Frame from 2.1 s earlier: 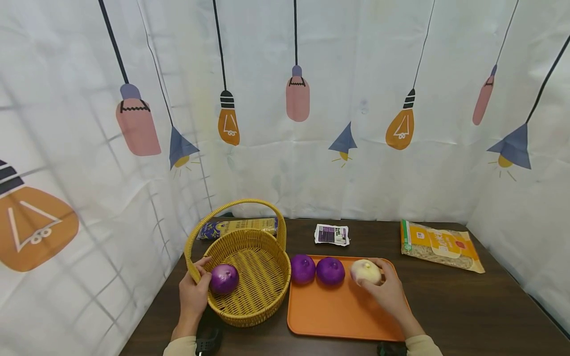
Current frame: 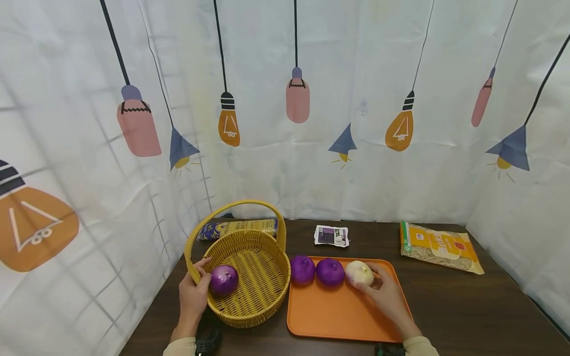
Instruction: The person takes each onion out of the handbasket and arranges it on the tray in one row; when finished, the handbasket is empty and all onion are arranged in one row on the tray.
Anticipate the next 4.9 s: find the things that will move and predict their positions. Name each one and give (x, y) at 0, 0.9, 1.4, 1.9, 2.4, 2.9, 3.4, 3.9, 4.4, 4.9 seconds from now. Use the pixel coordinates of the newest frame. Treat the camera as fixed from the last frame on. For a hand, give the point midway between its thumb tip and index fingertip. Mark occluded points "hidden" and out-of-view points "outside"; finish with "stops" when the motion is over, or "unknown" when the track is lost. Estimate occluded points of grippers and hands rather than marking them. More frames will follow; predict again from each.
right hand: (354, 276) (364, 266) (326, 261) (278, 271) (245, 276) (231, 277) (222, 277) (218, 269) (212, 277) (208, 290)

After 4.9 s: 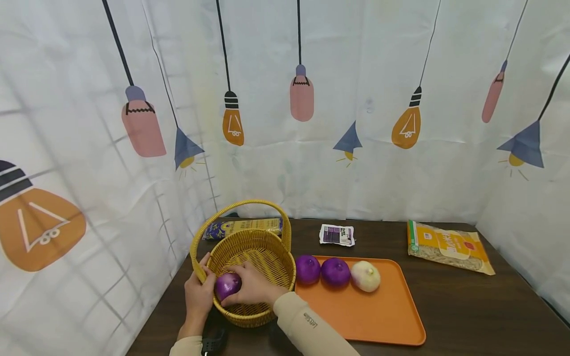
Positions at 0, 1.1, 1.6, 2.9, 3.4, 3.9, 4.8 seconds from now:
purple-and-white onion: (228, 287) (239, 279) (254, 277) (300, 269) (332, 263) (360, 263) (403, 270)
right hand: (213, 290) (222, 281) (240, 277) (287, 269) (321, 262) (349, 264) (396, 268)

